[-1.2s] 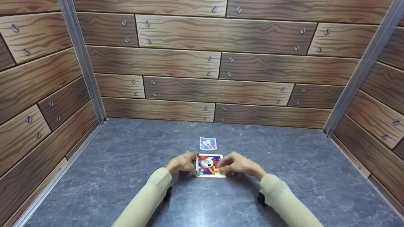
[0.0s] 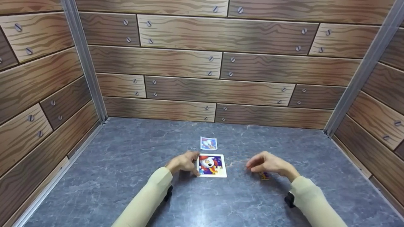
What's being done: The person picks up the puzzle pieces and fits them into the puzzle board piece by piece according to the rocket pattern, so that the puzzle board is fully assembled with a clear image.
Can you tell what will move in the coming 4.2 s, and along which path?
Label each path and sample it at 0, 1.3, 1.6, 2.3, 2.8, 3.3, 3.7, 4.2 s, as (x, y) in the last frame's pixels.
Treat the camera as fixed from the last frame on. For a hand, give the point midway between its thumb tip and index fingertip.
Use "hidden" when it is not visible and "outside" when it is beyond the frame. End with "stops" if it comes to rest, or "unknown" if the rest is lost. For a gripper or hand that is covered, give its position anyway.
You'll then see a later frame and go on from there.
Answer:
yellow and purple puzzle piece: (264, 176) (263, 176) (263, 176) (259, 173) (250, 172) (239, 171) (231, 172) (222, 171)
right hand: (253, 170) (265, 177) (265, 177) (261, 174) (252, 172) (242, 169) (234, 169) (227, 168)

